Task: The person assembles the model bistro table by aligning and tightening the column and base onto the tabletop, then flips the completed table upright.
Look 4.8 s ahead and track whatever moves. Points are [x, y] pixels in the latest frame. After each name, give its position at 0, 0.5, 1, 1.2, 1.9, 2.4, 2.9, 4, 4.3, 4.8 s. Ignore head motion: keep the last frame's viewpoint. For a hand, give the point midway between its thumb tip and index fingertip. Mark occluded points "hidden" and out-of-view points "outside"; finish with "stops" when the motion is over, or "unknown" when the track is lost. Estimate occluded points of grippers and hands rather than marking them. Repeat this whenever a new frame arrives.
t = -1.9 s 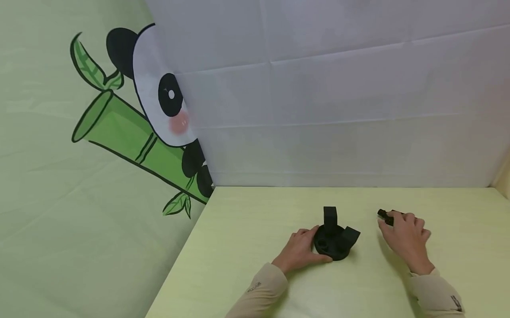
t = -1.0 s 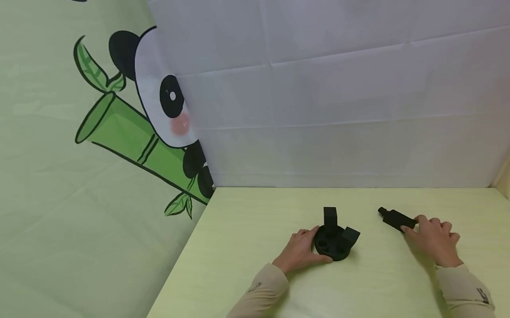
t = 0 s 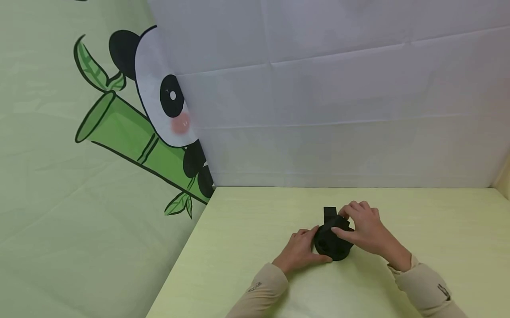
black square table leg: [335, 227] [331, 231] [325, 231] [325, 231] [329, 233] [329, 234] [328, 236] [325, 238] [321, 238] [318, 237]
right hand: [329, 224] [321, 230] [313, 227] [312, 223] [321, 228] [325, 234] [322, 238] [316, 237] stops

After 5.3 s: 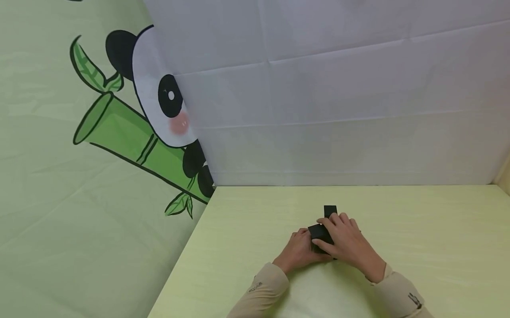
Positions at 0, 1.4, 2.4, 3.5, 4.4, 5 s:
right hand: [309, 231] [312, 224] [323, 227] [324, 237] [318, 235] [318, 238]

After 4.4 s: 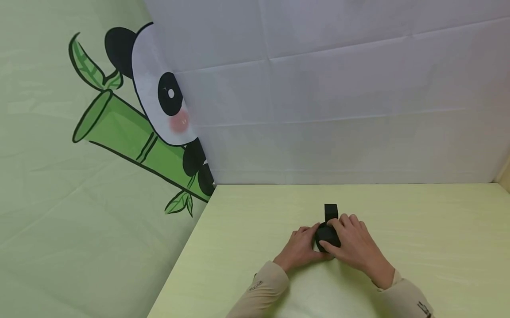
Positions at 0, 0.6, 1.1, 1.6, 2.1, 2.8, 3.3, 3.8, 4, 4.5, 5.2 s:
black square table leg: [326, 235] [322, 235] [319, 234] [319, 234] [318, 234] [318, 234] [318, 235] [320, 235] [320, 235] [321, 235] [319, 222]
right hand: [318, 233] [318, 236] [315, 236] [310, 233] [308, 234] [308, 233] [312, 231] [356, 229] [348, 242] [341, 253] [338, 240]

